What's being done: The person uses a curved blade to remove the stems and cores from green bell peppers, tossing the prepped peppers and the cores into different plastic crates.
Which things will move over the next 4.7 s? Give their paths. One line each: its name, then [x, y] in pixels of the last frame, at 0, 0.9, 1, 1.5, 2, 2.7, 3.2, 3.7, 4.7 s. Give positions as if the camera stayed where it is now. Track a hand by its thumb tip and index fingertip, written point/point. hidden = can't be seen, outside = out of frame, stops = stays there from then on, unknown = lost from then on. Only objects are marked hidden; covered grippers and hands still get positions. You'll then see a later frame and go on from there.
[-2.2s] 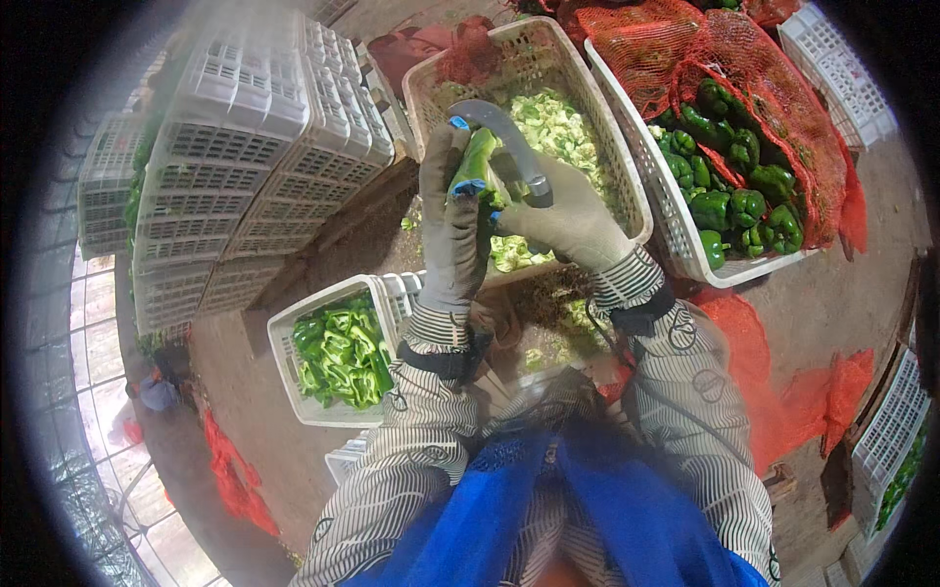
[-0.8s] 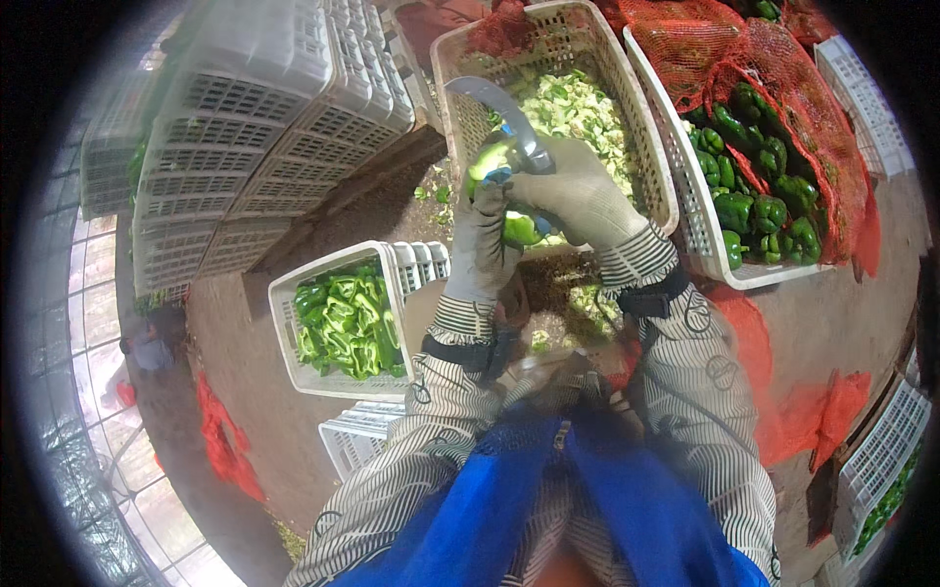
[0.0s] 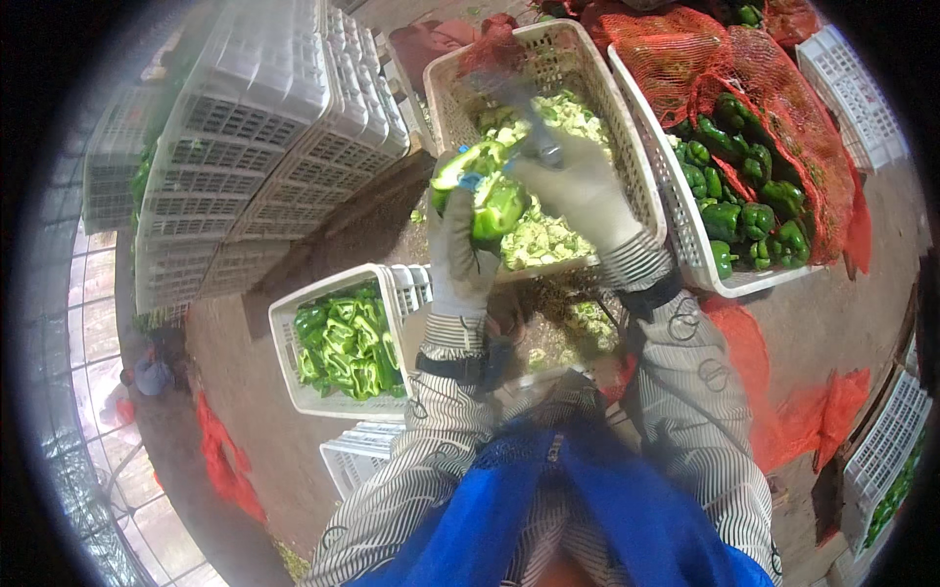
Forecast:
curved knife: [529, 114] [693, 127] [731, 171] [751, 140] [619, 204] [616, 229] [620, 258] [603, 247] [559, 174]
green bell pepper: hidden hidden hidden [719, 180] [610, 236] [603, 234] [605, 237] [577, 212] [561, 215]
left hand: [461, 190]/[466, 162] [336, 358]/[331, 333] [360, 367]/[355, 352] [459, 219]/[436, 161] [626, 266]/[587, 215] [608, 266]/[557, 201] [617, 263]/[575, 202] [578, 192]/[550, 170] [565, 208]/[574, 173]
right hand: [517, 169]/[516, 159] [705, 171]/[702, 159] [745, 204]/[743, 197] [741, 200]/[745, 166] [631, 247]/[632, 225] [641, 258]/[643, 253] [629, 268]/[631, 270] [614, 266]/[617, 266] [582, 221]/[584, 213]

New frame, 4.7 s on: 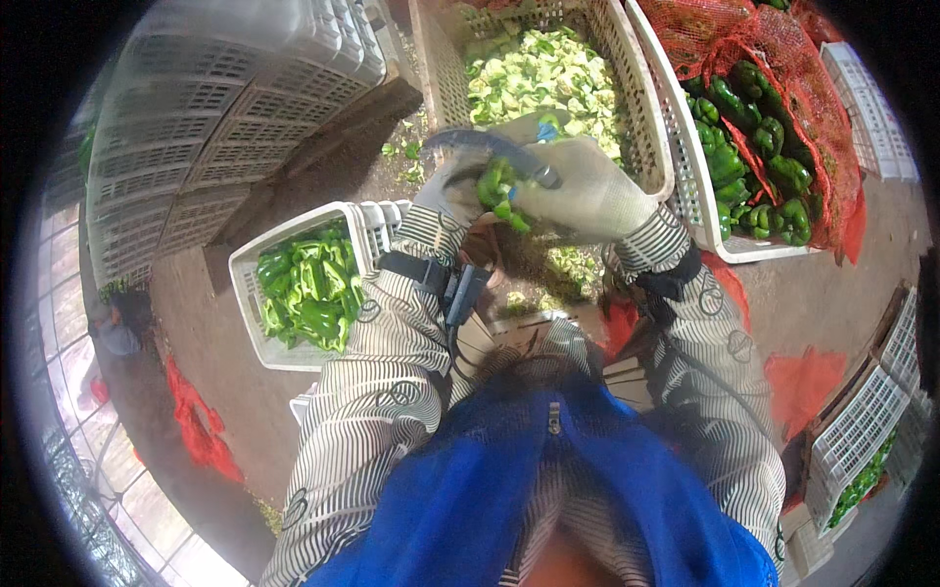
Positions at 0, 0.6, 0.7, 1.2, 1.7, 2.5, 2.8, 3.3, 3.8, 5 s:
curved knife: [496, 145] [511, 108] [503, 123] [574, 60] [652, 40] [729, 89] [728, 83] [542, 84] [481, 115] [463, 87]
green bell pepper: [499, 188] [501, 155] [503, 155] [505, 141] [288, 200] hidden hidden hidden hidden hidden
cut green pepper piece: hidden hidden hidden [551, 167] [537, 177] [552, 165] [622, 122] [517, 140] [493, 158] [467, 159]
left hand: [505, 179]/[520, 138] [484, 100]/[508, 92] [499, 110]/[515, 93] [474, 93]/[502, 85] [320, 199]/[278, 171] [558, 175]/[540, 149] [610, 138]/[601, 84] [468, 93]/[474, 52] [495, 143]/[485, 94] [429, 124]/[473, 104]
right hand: [519, 199]/[525, 186] [537, 160]/[532, 131] [531, 174]/[524, 155] [563, 121]/[577, 78] [628, 85]/[627, 73] [713, 110]/[718, 92] [712, 119]/[693, 119] [527, 161]/[535, 125] [480, 188]/[493, 162] [492, 146]/[493, 109]

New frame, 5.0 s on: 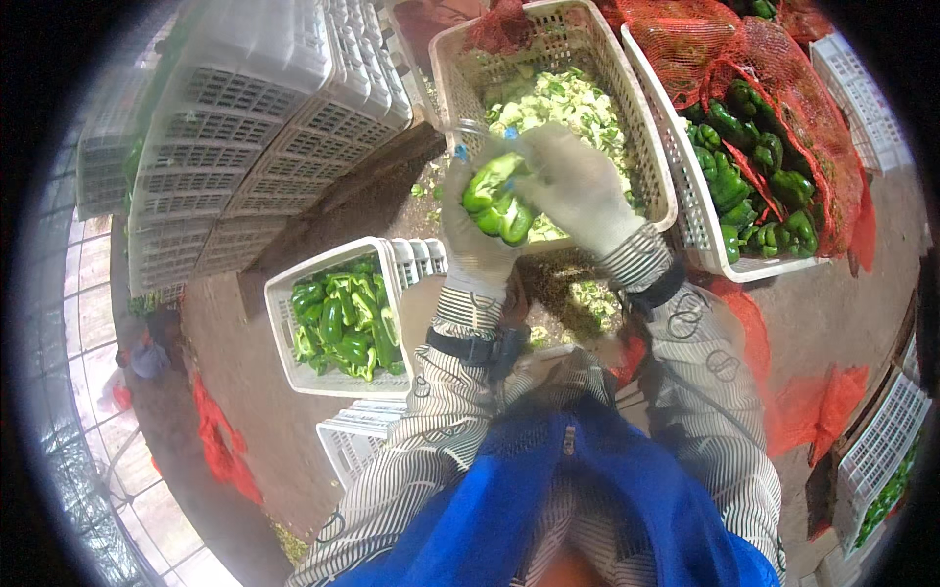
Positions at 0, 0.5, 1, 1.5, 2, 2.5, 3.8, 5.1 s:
curved knife: [492, 135] [492, 120] [785, 187] [794, 206] [715, 193] [576, 235] [575, 268] [577, 203]
cut green pepper piece: [499, 198] [473, 220] hidden hidden hidden hidden hidden hidden
large green bell pepper: hidden hidden [796, 188] [785, 191] [648, 214] [558, 241] [553, 231] [490, 219]
left hand: [466, 168]/[502, 149] [455, 203]/[450, 170] [378, 234]/[368, 206] [601, 206]/[606, 177] [634, 228]/[627, 174] [571, 263]/[537, 220] [559, 222]/[529, 188] [450, 197]/[478, 187]
right hand: [520, 186]/[519, 154] [530, 163]/[522, 136] [781, 210]/[787, 214] [786, 211]/[796, 224] [706, 249]/[682, 186] [575, 266]/[588, 263] [576, 275]/[578, 279] [561, 246]/[562, 245]

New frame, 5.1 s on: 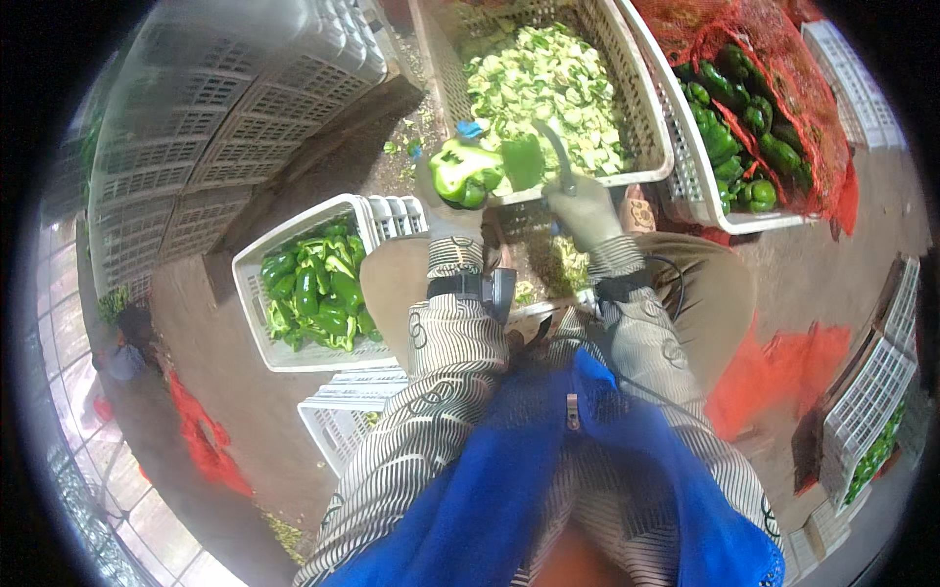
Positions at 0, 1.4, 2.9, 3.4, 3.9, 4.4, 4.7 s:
curved knife: [560, 153] [545, 56] hidden [602, 30] [673, 39] [627, 31] [596, 21]
large green bell pepper: [466, 173] [501, 119] hidden hidden hidden hidden hidden
cut green pepper piece: [523, 161] hidden hidden [523, 142] [520, 166] [621, 75] [586, 58]
left hand: [421, 153]/[451, 140] [477, 68]/[493, 60] [597, 74]/[600, 14] [413, 151]/[397, 107] [532, 158]/[498, 136] [606, 120]/[600, 5] [579, 82]/[510, 7]
right hand: [544, 198]/[545, 197] [544, 101]/[539, 82] [570, 64]/[569, 45] [603, 67]/[604, 57] [678, 74]/[673, 63] [624, 75]/[609, 90] [580, 82]/[563, 78]

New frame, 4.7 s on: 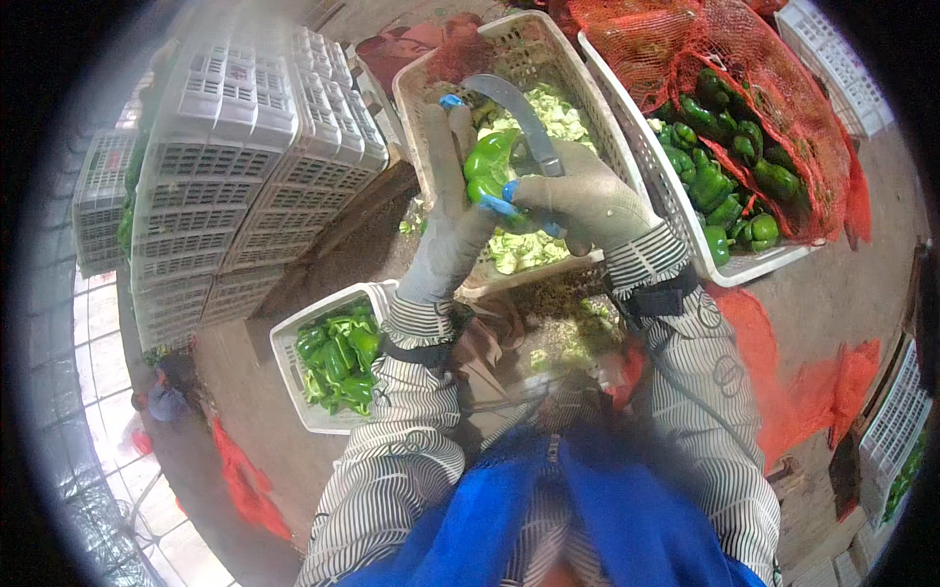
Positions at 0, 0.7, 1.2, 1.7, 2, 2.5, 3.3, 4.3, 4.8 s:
curved knife: [521, 113] [498, 111] [475, 128] [473, 113] [580, 100] [682, 110] [774, 136] [816, 195] [806, 249]
cut green pepper piece: [496, 176] [455, 187] [449, 197] [293, 299] hidden hidden hidden hidden hidden
red mesh sack of peppers: [727, 81] [727, 81] [727, 81] [727, 81] [727, 81] [769, 77] [763, 77] [767, 107] [767, 107]
left hand: [510, 190]/[444, 117] [413, 172]/[446, 144] [409, 182]/[455, 154] [369, 266]/[371, 253] [333, 320]/[320, 312] [727, 199]/[741, 165] [729, 160]/[748, 142] [732, 162]/[742, 129] [735, 171]/[736, 140]
right hand: [510, 191]/[504, 181] [492, 175]/[500, 148] [480, 179]/[474, 158] [503, 159]/[496, 143] [599, 152]/[594, 143] [799, 173]/[797, 164] [780, 167]/[782, 158] [799, 208]/[799, 199] [789, 264]/[786, 246]

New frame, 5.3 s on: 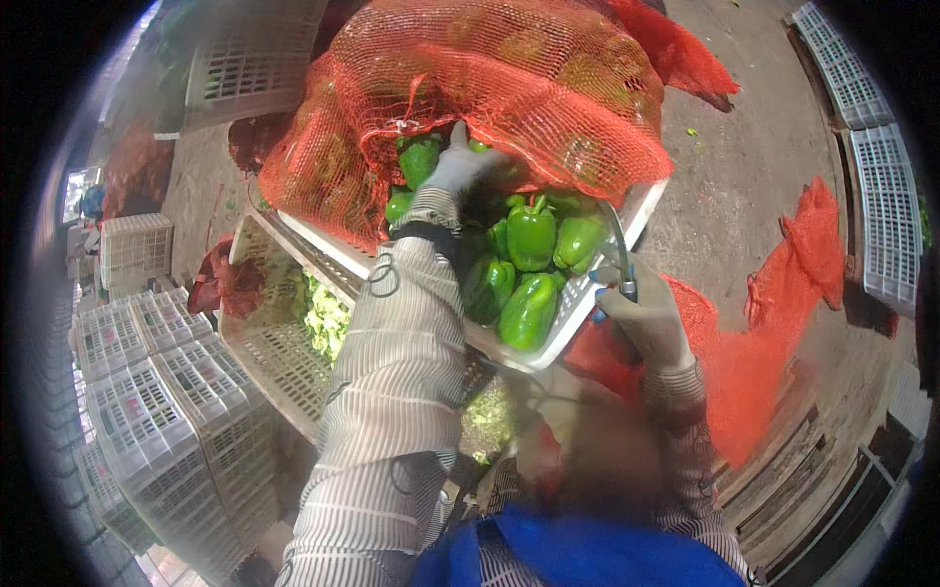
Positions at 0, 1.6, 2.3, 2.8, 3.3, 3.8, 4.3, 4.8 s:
curved knife: [621, 249] [393, 474] [423, 454] [415, 441] [417, 439] [318, 490] [317, 471] [307, 476]
green bell pepper: hidden [391, 464] [383, 479] [364, 461] [371, 453] [314, 481] [325, 462] [339, 481]
left hand: [510, 144]/[491, 129] [423, 466]/[355, 460] [413, 484]/[346, 478] [353, 461]/[328, 449] [348, 456]/[340, 444] [268, 470]/[290, 441] [289, 438]/[305, 414] [319, 448]/[317, 416]
right hand: [605, 292]/[599, 259] [417, 496]/[422, 480] [435, 466]/[440, 457] [428, 452]/[435, 445] [442, 452]/[449, 447] [346, 500]/[308, 481] [345, 490]/[317, 453] [339, 506]/[341, 486]

